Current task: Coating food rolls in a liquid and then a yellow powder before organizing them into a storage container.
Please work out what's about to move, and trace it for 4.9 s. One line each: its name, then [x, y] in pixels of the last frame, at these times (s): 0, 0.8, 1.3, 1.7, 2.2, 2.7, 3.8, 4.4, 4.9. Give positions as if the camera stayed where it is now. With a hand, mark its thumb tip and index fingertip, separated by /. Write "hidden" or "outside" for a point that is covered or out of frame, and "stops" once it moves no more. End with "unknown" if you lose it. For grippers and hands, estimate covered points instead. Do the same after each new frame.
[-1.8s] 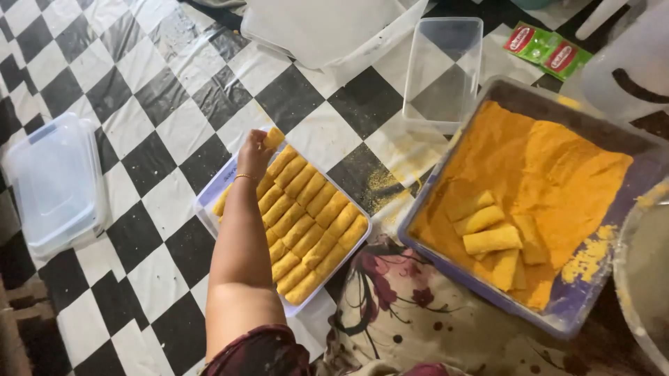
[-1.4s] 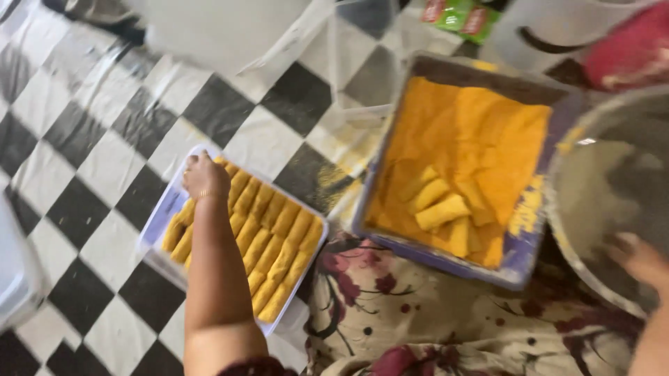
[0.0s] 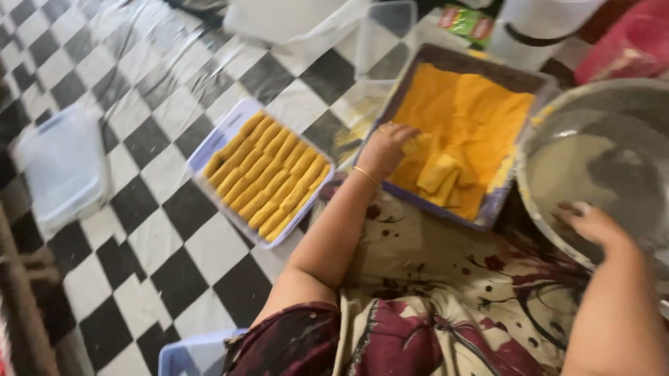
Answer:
large storage container of coated rolls: [263, 173] [263, 173] [263, 173] [263, 173] [263, 173] [263, 173] [263, 173] [262, 160] [208, 137]
handful of yellow coated rolls: [410, 144] [271, 218] [269, 216] [269, 216] [269, 216] [269, 216] [269, 216] hidden hidden
handful of yellow coated rolls: [439, 173] [439, 173] [439, 173] [442, 179] [442, 182] [442, 178] [259, 188] [247, 173] hidden
left hand: [400, 148]/[415, 132] [250, 207]/[266, 207] [306, 178]/[302, 164] [449, 176]/[426, 175] [445, 164]/[433, 169] [452, 194]/[444, 162] [258, 186]/[268, 187] [300, 202]/[302, 186] [246, 158]/[237, 155]
right hand: [557, 213]/[560, 210] [560, 222]/[557, 215] [553, 218]/[558, 214] [554, 216]/[559, 211] [554, 218]/[553, 212] [556, 222]/[551, 215] [576, 225]/[572, 218] [573, 232]/[570, 224] [585, 239]/[596, 232]

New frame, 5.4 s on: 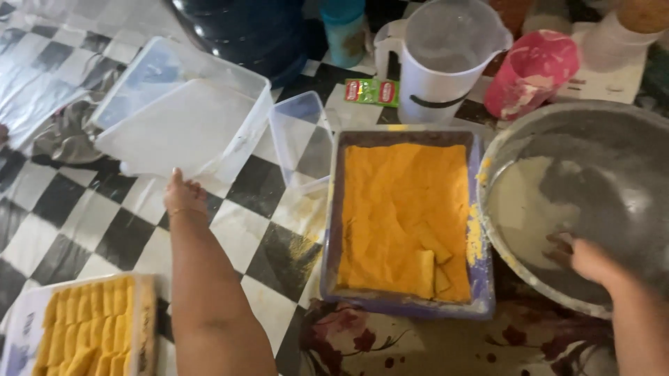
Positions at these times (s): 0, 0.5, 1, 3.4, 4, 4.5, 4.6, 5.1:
small clear plastic tub: [302, 141] [302, 141] [298, 136] [286, 247] stops
handful of yellow coated rolls: [440, 266] [440, 266] [440, 266] [440, 266] [448, 254] [237, 235] [221, 248] [226, 262]
left hand: [171, 171]/[178, 174] [168, 162]/[177, 168] [302, 191]/[295, 168] [418, 244]/[391, 228] [431, 262]/[430, 242] [226, 226]/[227, 230] [199, 236]/[208, 240] [358, 204]/[345, 201]
right hand: [546, 255]/[550, 241] [531, 255]/[534, 241] [529, 251]/[532, 239] [536, 237]/[536, 222] outside outside unknown

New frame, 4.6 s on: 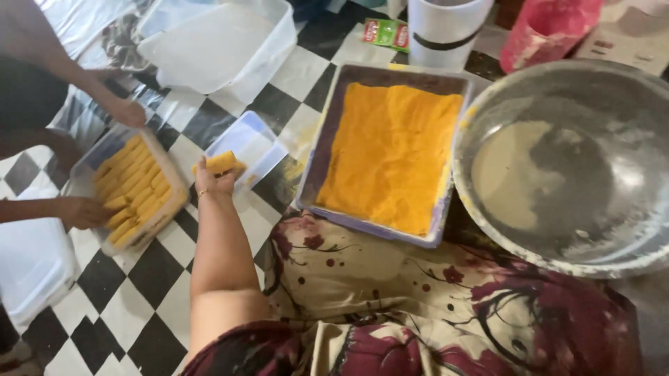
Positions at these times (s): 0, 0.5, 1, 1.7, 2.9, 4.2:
handful of pale uncoated rolls: outside outside outside outside [598, 153] [598, 153]
food roll: hidden hidden hidden hidden [511, 150] [377, 172]
left hand: [200, 151]/[210, 158] [332, 132]/[322, 130] [361, 142]/[355, 134] [365, 142]/[363, 137] [384, 156]/[378, 149] [398, 174]/[380, 163]

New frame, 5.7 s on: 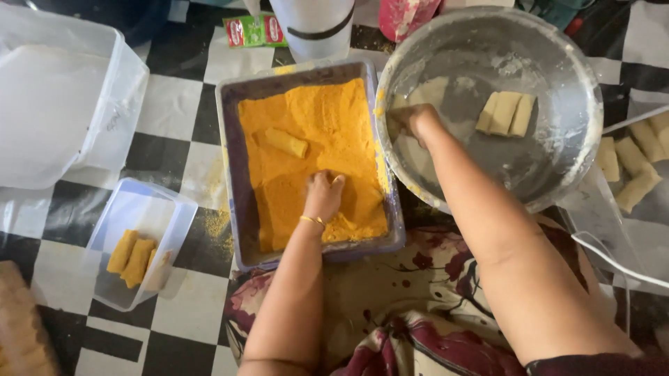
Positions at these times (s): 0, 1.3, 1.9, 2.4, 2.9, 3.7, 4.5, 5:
food roll: [332, 188] [353, 134] stops
food roll: [399, 120] [358, 201] [374, 213] [362, 124] stops
food roll: [488, 112] [483, 118] [459, 139] [428, 142] [368, 192] [361, 196] [320, 151] [320, 151]
food roll: hidden hidden [486, 110] [492, 116] [492, 116] [441, 143] [446, 158] [465, 111]
left hand: [348, 182]/[335, 180] [367, 207]/[352, 189] [368, 229]/[363, 204] [367, 212]/[350, 189] [334, 170]/[340, 191] [372, 209]/[356, 184] [359, 185]/[350, 184] [325, 185]/[308, 181]
right hand: [391, 123]/[399, 125] [486, 112]/[495, 106] [477, 125]/[500, 110] [427, 136]/[426, 128] [380, 165]/[375, 160] [454, 140]/[452, 134] [440, 158]/[438, 151] [444, 133]/[465, 96]

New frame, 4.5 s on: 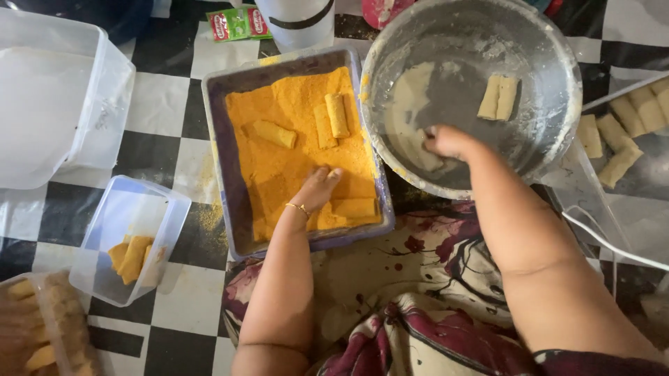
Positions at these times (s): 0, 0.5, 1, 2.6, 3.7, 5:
food roll: [431, 144] [445, 95] [342, 198] [297, 128] stops
food roll: [489, 97] [489, 97] [477, 87] [437, 95] [348, 196] [320, 140]
food roll: [507, 98] [507, 98] [507, 98] [507, 98] [507, 98] [420, 146]
left hand: [345, 176]/[335, 176] [311, 178]/[294, 175] [353, 217]/[337, 185] [357, 205]/[329, 197] [320, 162]/[322, 186] [335, 158]/[318, 155]
right hand: [425, 144]/[423, 136] [425, 119]/[445, 79] [443, 92]/[452, 83] [420, 89]/[422, 80] [349, 193]/[347, 184] [404, 149]/[410, 148]

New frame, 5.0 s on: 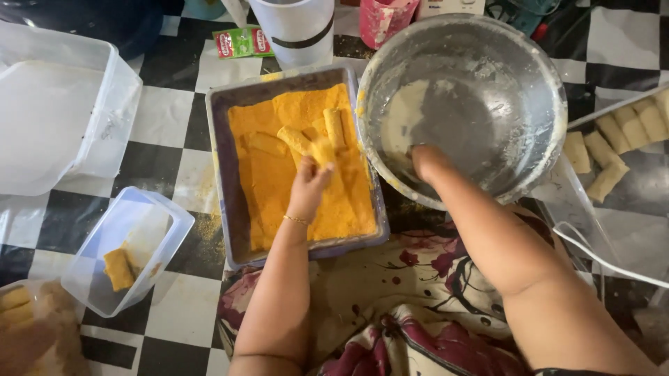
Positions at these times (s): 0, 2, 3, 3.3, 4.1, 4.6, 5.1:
food roll: [322, 153] [313, 121] stops
food roll: [418, 159] [340, 197] [340, 214] [330, 190] hidden hidden hidden
handful of yellow coated rolls: hidden hidden hidden hidden [297, 147] [299, 158] [206, 178]
left hand: [336, 170]/[320, 167] [325, 181]/[321, 178] [351, 208]/[339, 191] [312, 183]/[306, 183] [309, 127]/[278, 144] [293, 146]/[300, 149] [195, 177]/[200, 166]
right hand: [403, 162]/[409, 161] [455, 122]/[449, 116] [453, 126]/[449, 121] [453, 126]/[449, 121] [439, 125]/[437, 122] [440, 124]/[437, 119] [450, 119]/[444, 115]

